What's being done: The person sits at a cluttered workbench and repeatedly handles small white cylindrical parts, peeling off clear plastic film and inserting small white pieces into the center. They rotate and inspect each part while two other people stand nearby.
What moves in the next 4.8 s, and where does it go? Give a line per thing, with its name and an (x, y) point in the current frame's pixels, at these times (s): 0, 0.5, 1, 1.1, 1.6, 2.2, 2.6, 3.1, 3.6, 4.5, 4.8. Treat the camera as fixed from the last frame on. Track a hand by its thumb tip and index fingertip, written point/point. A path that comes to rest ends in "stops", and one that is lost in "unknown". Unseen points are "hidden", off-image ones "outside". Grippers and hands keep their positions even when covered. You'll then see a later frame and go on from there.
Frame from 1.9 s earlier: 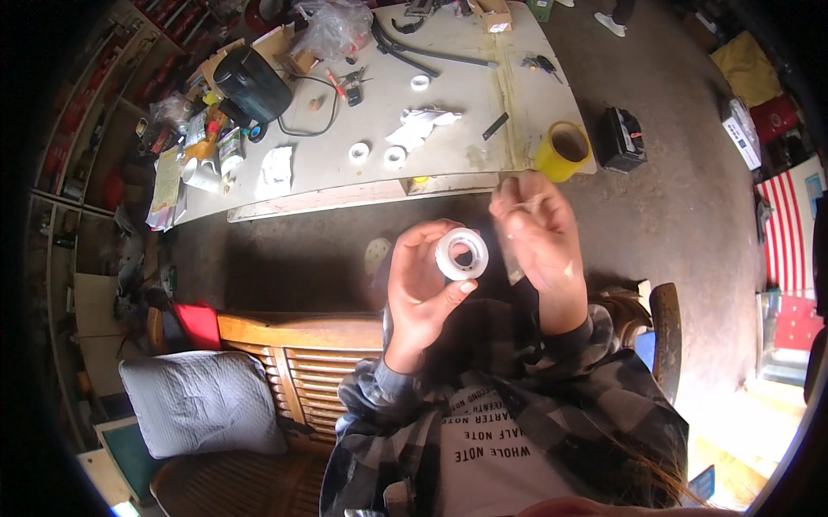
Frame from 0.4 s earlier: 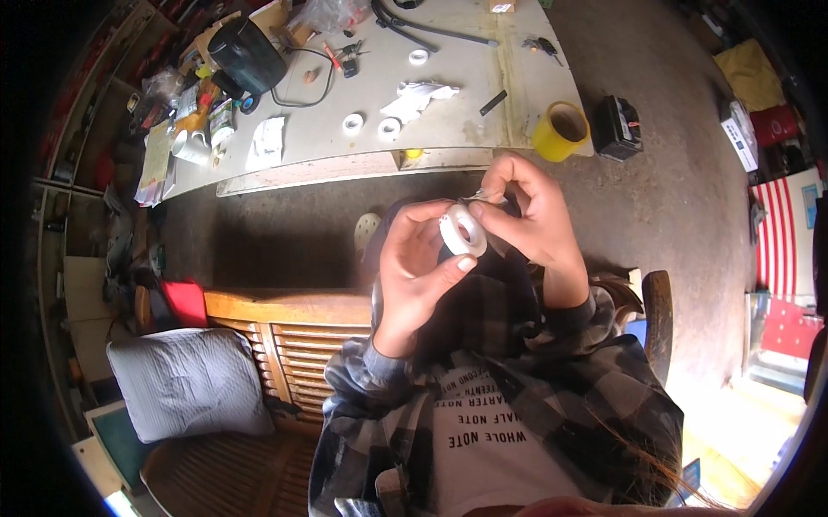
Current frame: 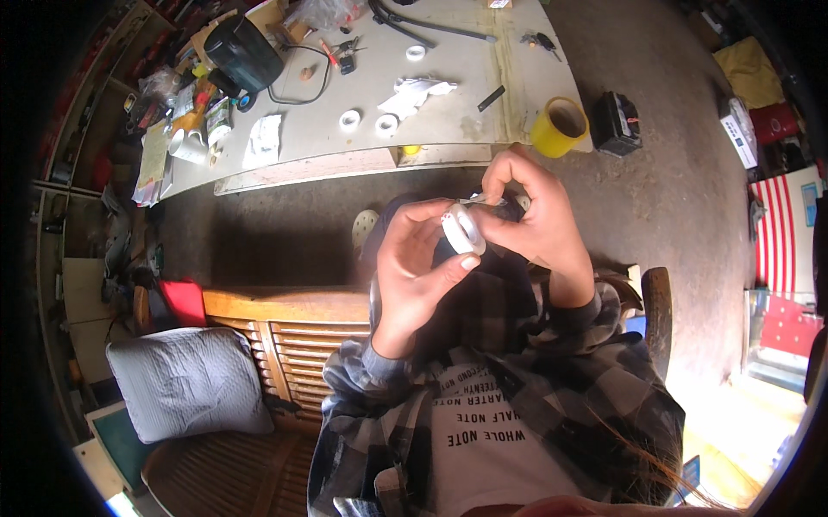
white plastic ring: (463, 230) (469, 233) (452, 225) (450, 226) (459, 231) (453, 221) (451, 228) (450, 230) (450, 232) (427, 224) (423, 228)
small clear plastic bag: (485, 202) (484, 201) (507, 221) (511, 221) (465, 197) (529, 202) (506, 219) (519, 194) (485, 220) (494, 179) (499, 204)
left hand: (477, 262)/(448, 206) (486, 266)/(454, 207) (466, 262)/(436, 198) (462, 261)/(436, 197) (472, 265)/(444, 206) (466, 256)/(436, 189) (470, 262)/(426, 204) (481, 266)/(417, 219) (473, 254)/(421, 229) (448, 257)/(396, 204) (396, 248)/(427, 194)
right hand: (476, 215)/(499, 199) (479, 218)/(501, 200) (510, 219)/(530, 192) (516, 217)/(536, 188) (470, 214)/(486, 197) (537, 198)/(547, 178) (507, 232)/(524, 201) (525, 206)/(526, 182) (486, 225)/(495, 185) (515, 197)/(540, 160) (518, 196)/(530, 171)

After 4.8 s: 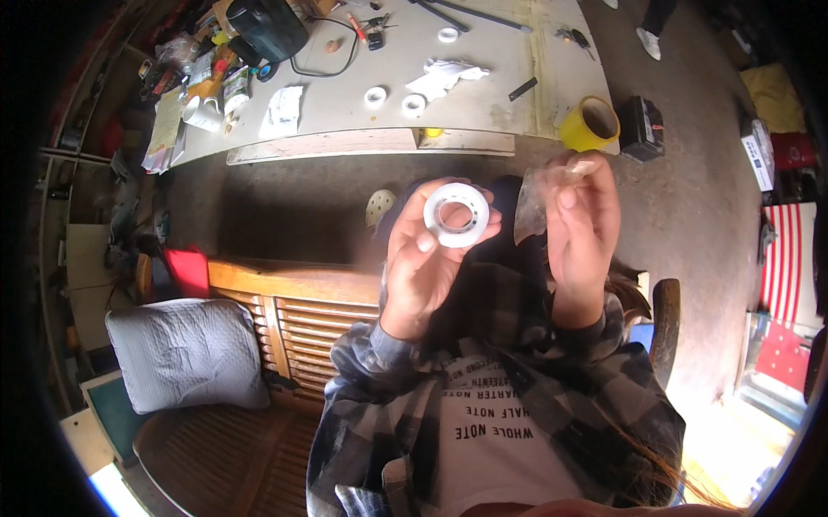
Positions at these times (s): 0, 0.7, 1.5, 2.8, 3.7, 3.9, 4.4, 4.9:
white plastic ring: (455, 216) (468, 232) (485, 238) (475, 209) (475, 204) (477, 207) (480, 200) (475, 201)
small clear plastic bag: (537, 199) (507, 204) (519, 219) (559, 202) (512, 230) (532, 240) (556, 212) (533, 226)
left hand: (428, 235)/(461, 180) (427, 221)/(486, 213) (439, 219)/(505, 212) (481, 244)/(456, 183) (498, 238)/(446, 194) (499, 238)/(448, 195) (495, 233)/(458, 182) (488, 228)/(453, 166)
right hand: (558, 193)/(571, 169) (500, 194)/(527, 179) (507, 206)/(528, 186) (553, 193)/(571, 187) (502, 218)/(534, 209) (509, 216)/(540, 211) (543, 198)/(560, 198) (528, 203)/(550, 201)

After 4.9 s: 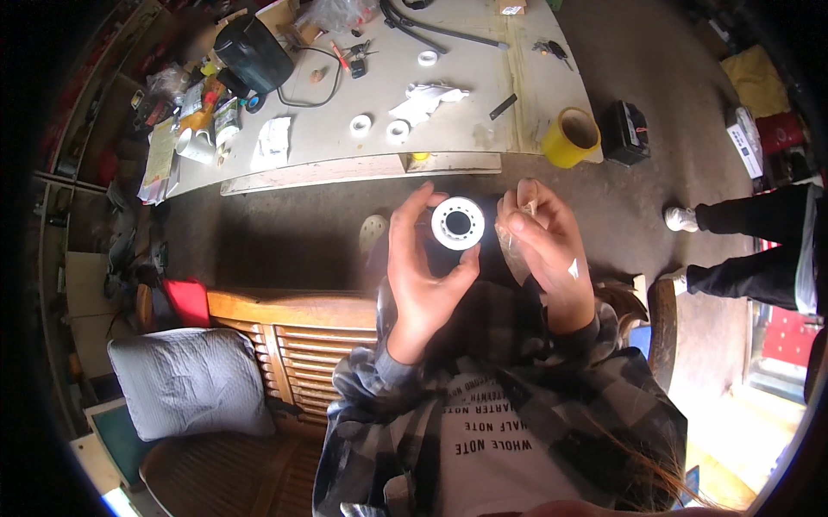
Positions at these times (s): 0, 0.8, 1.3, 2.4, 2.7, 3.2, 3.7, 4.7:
white plastic ring: (457, 224) (471, 235) (466, 232) (354, 153) (370, 140) stops
small clear plastic bag: (515, 243) (528, 222) (519, 248) (535, 249) (542, 224) (527, 252) (542, 260) (527, 235)
left hand: (473, 248)/(433, 191) (476, 252)/(457, 213) (479, 248)/(443, 214) (372, 154)/(350, 141) (369, 129)/(359, 126) (182, 461)/(189, 495) (195, 493)/outside unknown
right hand: (507, 222)/(530, 218) (510, 196)/(548, 194) (513, 235)/(540, 217) (544, 244)/(554, 247) (543, 235)/(550, 237) (531, 243)/(541, 245) (542, 250)/(553, 251) (551, 232)/(546, 227)

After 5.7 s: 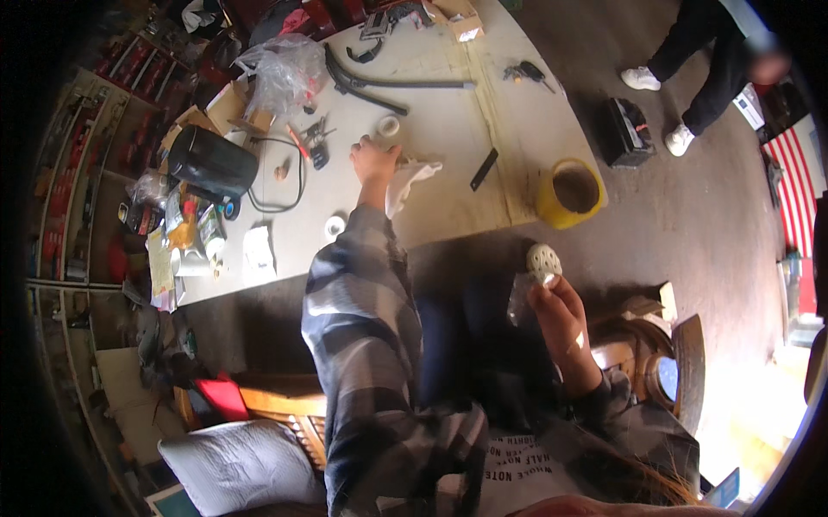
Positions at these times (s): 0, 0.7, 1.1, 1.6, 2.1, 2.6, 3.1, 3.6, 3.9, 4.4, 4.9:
white plastic ring: (388, 127) (414, 166) (431, 337) (436, 415) (440, 394) (456, 396) (452, 387) (440, 388) (435, 400) (452, 393) (448, 398)
small clear plastic bag: (523, 293) (517, 280) (497, 375) (474, 415) (504, 424) (479, 381) (455, 374) (487, 372) (437, 364) (451, 349) (454, 359)
left hand: (400, 147)/(370, 138) (427, 184)/(392, 146) (457, 357)/(405, 329) (463, 421)/(409, 417) (474, 419)/(414, 390) (481, 419)/(434, 386) (473, 419)/(427, 368) (451, 437)/(421, 355) (418, 448)/(448, 371) (441, 438)/(474, 390) (438, 457)/(412, 343)
right hand: (544, 289)/(542, 289) (535, 273)/(534, 267) (508, 359)/(518, 347) (459, 407)/(479, 394) (514, 419)/(535, 398) (470, 387)/(500, 375) (462, 387)/(487, 366) (502, 372)/(511, 351) (453, 380)/(469, 355) (456, 369)/(464, 340) (461, 383)/(473, 346)

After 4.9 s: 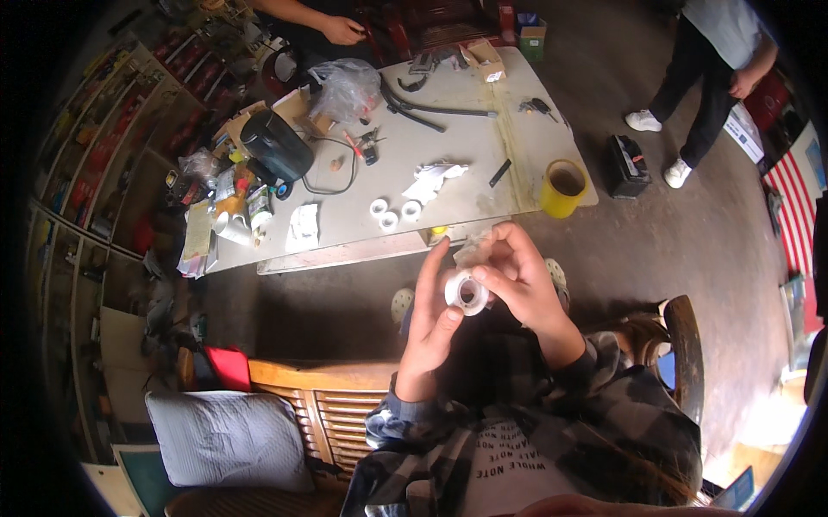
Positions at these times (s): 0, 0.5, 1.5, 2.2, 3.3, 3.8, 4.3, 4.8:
white plastic ring: (467, 292) (464, 299) (442, 285) (454, 289) (454, 291) (446, 283) stops
small clear plastic bag: (474, 251) (478, 259) (493, 269) (477, 264) (482, 279) (464, 256) (465, 258) (471, 257)
left hand: (460, 313)/(443, 241) (431, 300)/(464, 251) (400, 272)/(450, 251) (414, 278)/(454, 275) (413, 278)/(457, 276) (402, 272)/(445, 258) (402, 277)/(443, 256) (406, 269)/(449, 274)
right hand: (478, 271)/(487, 244) (476, 278)/(490, 257) (507, 266)/(513, 246) (466, 273)/(485, 264) (472, 275)/(484, 267) (455, 289)/(472, 247) (473, 270)/(477, 262) (475, 259)/(479, 257)

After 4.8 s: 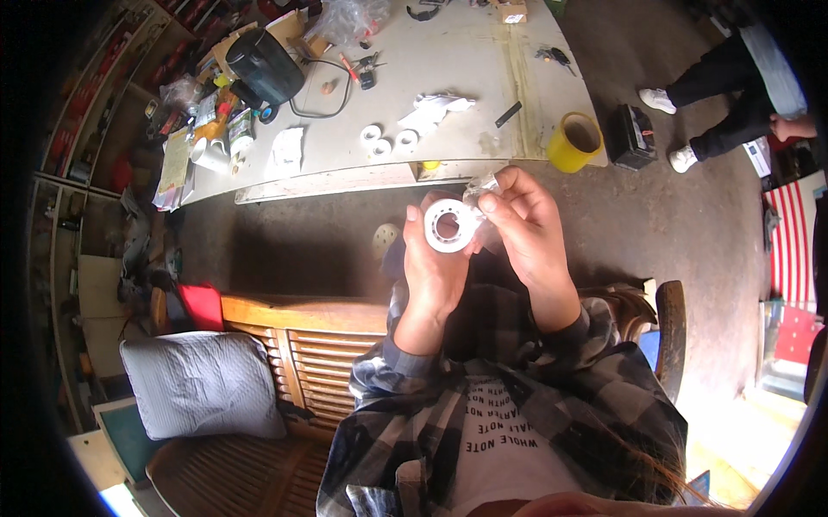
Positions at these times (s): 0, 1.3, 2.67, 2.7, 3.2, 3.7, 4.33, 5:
white plastic ring: (449, 225) (454, 224) (456, 229) (455, 229) (456, 221) (469, 209) (467, 213) (478, 222)
small clear plastic bag: (481, 196) (490, 211) (506, 251) (505, 250) (527, 237) (505, 241) (527, 252) (520, 218)
left hand: (402, 202)/(452, 213) (409, 202)/(460, 204) (412, 203)/(470, 209) (411, 204)/(470, 211) (413, 203)/(469, 208) (458, 236)/(459, 171) (467, 245)/(456, 174) (473, 253)/(464, 184)
right hand: (486, 200)/(489, 199) (505, 193)/(504, 202) (510, 233)/(518, 238) (508, 230)/(516, 236) (525, 214)/(531, 225) (508, 213)/(518, 228) (538, 222)/(537, 229) (526, 204)/(530, 217)

